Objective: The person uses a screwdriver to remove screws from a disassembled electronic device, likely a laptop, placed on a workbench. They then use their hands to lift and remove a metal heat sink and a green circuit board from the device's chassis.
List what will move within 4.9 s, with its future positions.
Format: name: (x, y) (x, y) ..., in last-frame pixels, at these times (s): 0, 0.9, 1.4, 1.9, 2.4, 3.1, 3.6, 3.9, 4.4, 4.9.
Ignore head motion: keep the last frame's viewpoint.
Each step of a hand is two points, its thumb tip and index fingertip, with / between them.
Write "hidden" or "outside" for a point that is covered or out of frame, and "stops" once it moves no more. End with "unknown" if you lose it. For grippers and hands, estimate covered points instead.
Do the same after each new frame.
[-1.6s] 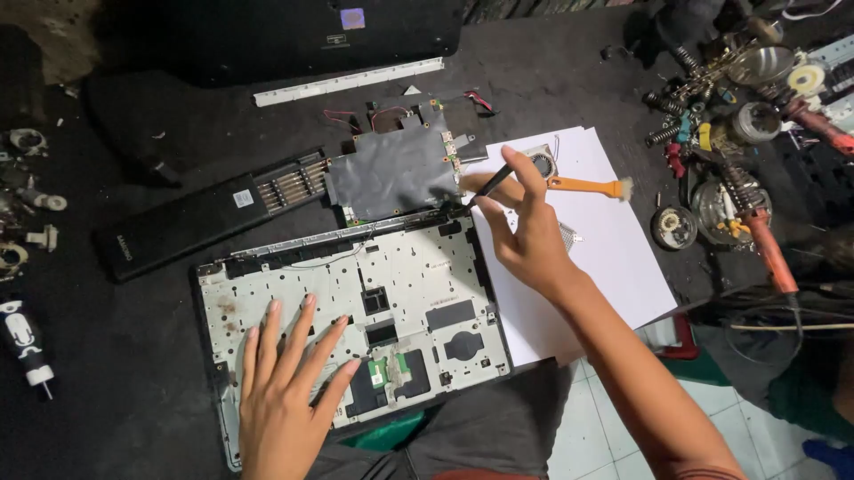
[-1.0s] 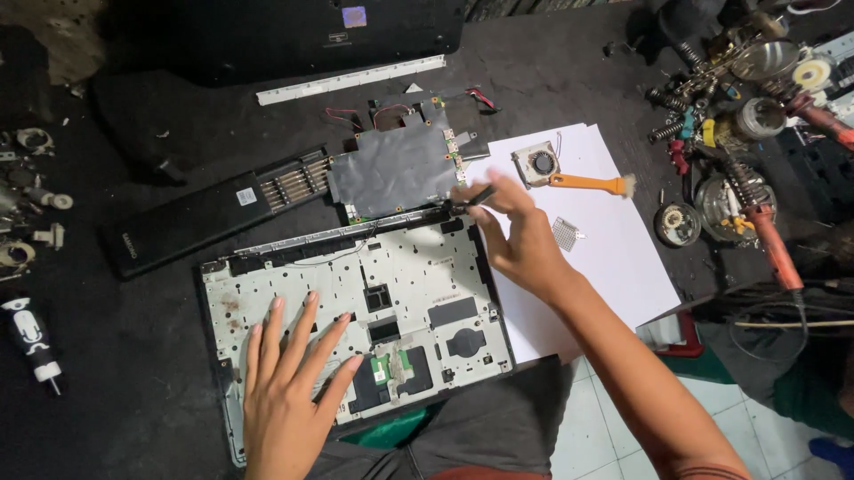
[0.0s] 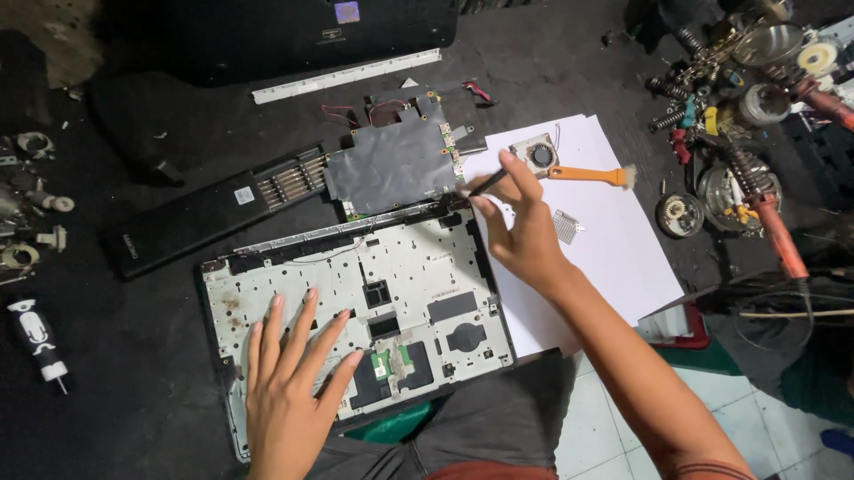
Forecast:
black precision screwdriver: (487, 184) (474, 185) (484, 186) (482, 189) (482, 192) (591, 178) (579, 179) (577, 181) (606, 210) (652, 397)
left hand: (357, 359)/(347, 310) (356, 361)/(347, 311) (358, 360)/(348, 310) (358, 360)/(346, 310) (358, 358)/(347, 310) (358, 355)/(348, 312) (361, 354)/(349, 310) (355, 352)/(347, 319) (285, 365)/(289, 363) (508, 385)/(503, 370)
right hand: (475, 201)/(504, 157) (458, 205)/(490, 155) (465, 200)/(509, 157) (472, 204)/(501, 165) (472, 206)/(501, 172) (559, 182)/(636, 154) (546, 189)/(612, 157) (548, 188)/(616, 157) (569, 206)/(665, 194) (606, 403)/(590, 365)

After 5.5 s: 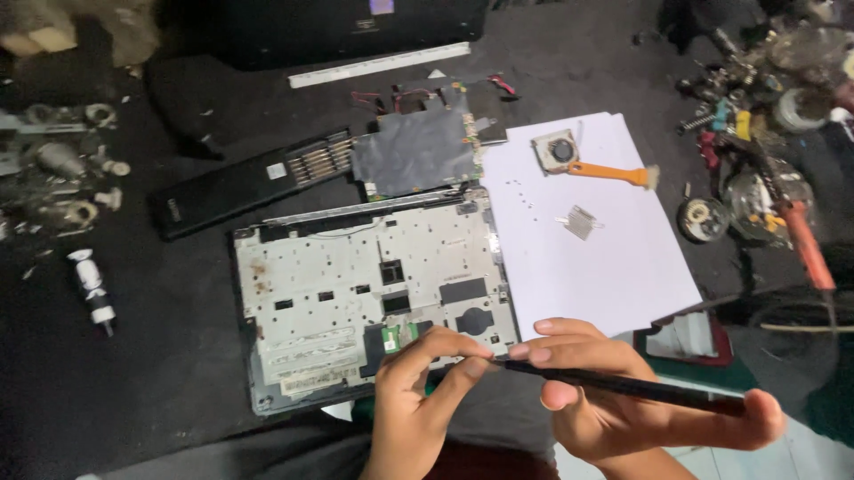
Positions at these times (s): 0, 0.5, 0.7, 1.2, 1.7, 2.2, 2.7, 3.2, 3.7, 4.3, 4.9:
black precision screwdriver: (621, 385) (336, 235) (231, 191) (231, 197) (219, 205) (224, 220) (217, 229) (210, 223) (200, 227) (207, 218) (203, 227)
left hand: (479, 355)/(486, 356) (340, 322)/(326, 272) (337, 319)/(323, 272) (332, 319)/(320, 280) (330, 321)/(318, 279) (329, 323)/(318, 282) (332, 321)/(320, 279) (342, 320)/(328, 289) stops
right hand: (555, 390)/(548, 360) (304, 257)/(346, 201) (217, 220)/(206, 157) (221, 221)/(209, 169) (225, 219)/(192, 176) (228, 247)/(196, 192) (217, 240)/(178, 210) (250, 225)/(180, 227) (222, 227)/(171, 236) (254, 213)/(176, 218) (254, 220)/(165, 237)

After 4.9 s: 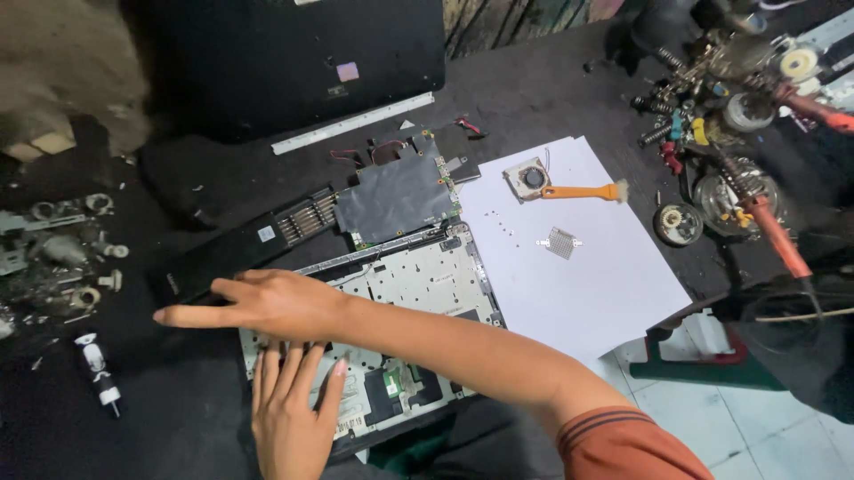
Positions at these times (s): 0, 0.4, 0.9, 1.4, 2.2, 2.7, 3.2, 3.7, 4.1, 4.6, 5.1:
black precision screwdriver: (203, 301) (413, 211) (533, 295) stops
green circuit board with gray backing: (396, 195) (396, 195) (396, 195) (396, 195) (388, 203) (419, 220) (435, 285) (433, 285) (431, 284) stops
left hand: (342, 369)/(324, 343) (344, 374)/(328, 331) (342, 372)/(331, 331) (339, 378)/(329, 334) (338, 376)/(330, 334) (341, 375)/(333, 332) (342, 318)/(339, 292) (345, 272)/(343, 271) (340, 286)/(343, 276) (396, 340)/(365, 296) (391, 336)/(362, 301)
right hand: (250, 287)/(167, 317) (396, 238)/(406, 242) (555, 306)/(555, 294) (435, 167)/(468, 178) (423, 181)/(442, 176) (463, 227)/(479, 223) (488, 269)/(495, 277) (486, 277)/(484, 281) (504, 275)/(487, 270) (481, 293)/(486, 263) (473, 252)/(476, 240)

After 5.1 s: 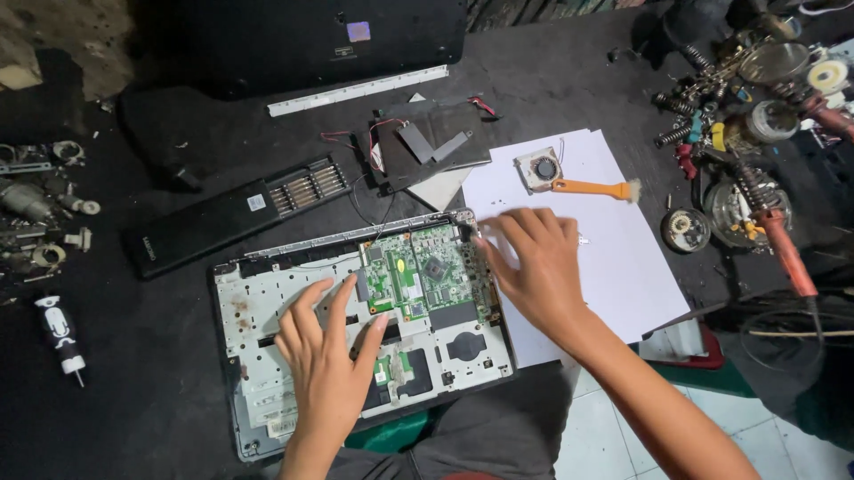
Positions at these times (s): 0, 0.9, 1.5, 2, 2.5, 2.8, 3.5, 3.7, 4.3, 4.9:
green circuit board with gray backing: (424, 273) (428, 274) (425, 271) (425, 275) (422, 272) (425, 273) (426, 275) (427, 274) (445, 276) (424, 272)
left hand: (383, 320)/(355, 281) (436, 216)/(437, 212) (440, 211)/(440, 212) (440, 212)/(440, 215) (446, 207)/(428, 218) (440, 220)/(439, 220) (421, 230)/(435, 229) (415, 231)/(434, 230) (437, 286)/(442, 239) (458, 313)/(448, 263)
right hand: (477, 239)/(481, 226) (463, 230)/(458, 225) (471, 242)/(456, 225) (471, 240)/(453, 225) (481, 250)/(453, 226) (487, 250)/(456, 225) (483, 249)/(453, 226) (483, 249)/(453, 224) (494, 251)/(452, 222) (553, 285)/(553, 258)

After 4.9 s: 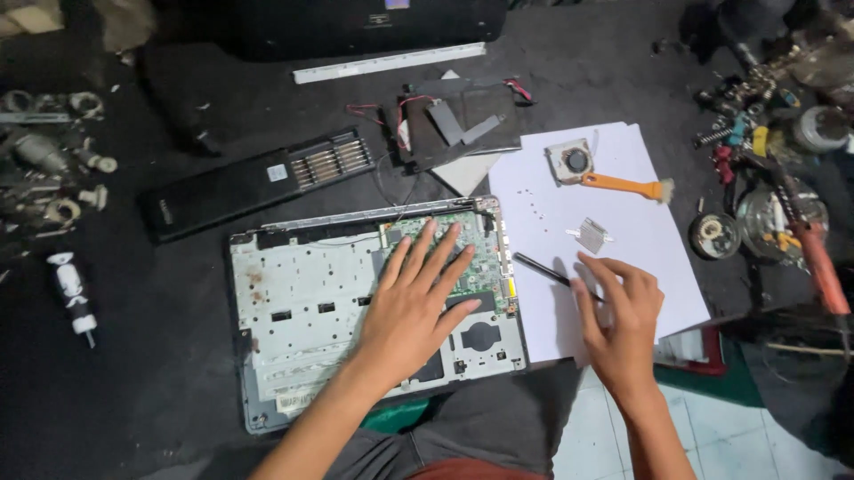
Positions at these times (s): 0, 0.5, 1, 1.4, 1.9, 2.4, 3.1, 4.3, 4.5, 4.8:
black precision screwdriver: (554, 276) (588, 261) (651, 171) (613, 155) (648, 180) (720, 446) (625, 462) (384, 220) (376, 220) (366, 228)
left hand: (479, 305)/(473, 252) (480, 306)/(480, 245) (479, 306)/(479, 246) (479, 304)/(477, 245) (471, 294)/(469, 272) (507, 382)/(505, 362) (487, 382)/(491, 381) (390, 263)/(373, 221) stops
right hand: (577, 283)/(580, 256) (583, 276)/(582, 266) (611, 186)/(692, 154) (574, 175)/(639, 156) (590, 197)/(676, 179) (611, 374)/(700, 377) (548, 414)/(556, 390) (403, 222)/(430, 178) (396, 223)/(419, 181) (394, 229)/(405, 185)

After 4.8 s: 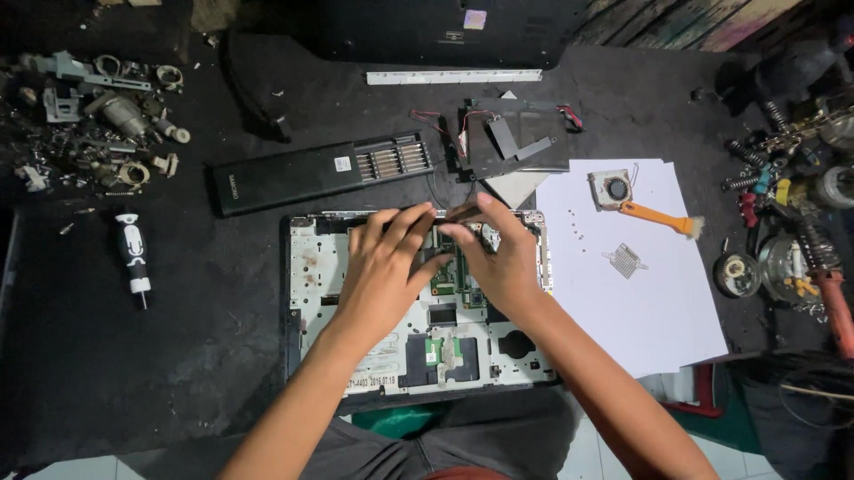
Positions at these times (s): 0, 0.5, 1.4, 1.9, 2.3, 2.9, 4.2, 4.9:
black precision screwdriver: (462, 215) (463, 206) (451, 208) (445, 205) (431, 219) (447, 209) (651, 193) (725, 288)
left hand: (447, 258)/(431, 216) (446, 259)/(430, 217) (448, 256)/(432, 215) (443, 256)/(430, 220) (448, 262)/(429, 226) (436, 258)/(434, 221) (429, 236)/(432, 225) (531, 330)/(528, 309)
right hand: (455, 226)/(481, 184) (448, 223)/(468, 171) (436, 218)/(448, 180) (433, 232)/(455, 178) (432, 239)/(430, 203) (471, 239)/(438, 206) (619, 195)/(701, 178) (676, 271)/(666, 268)

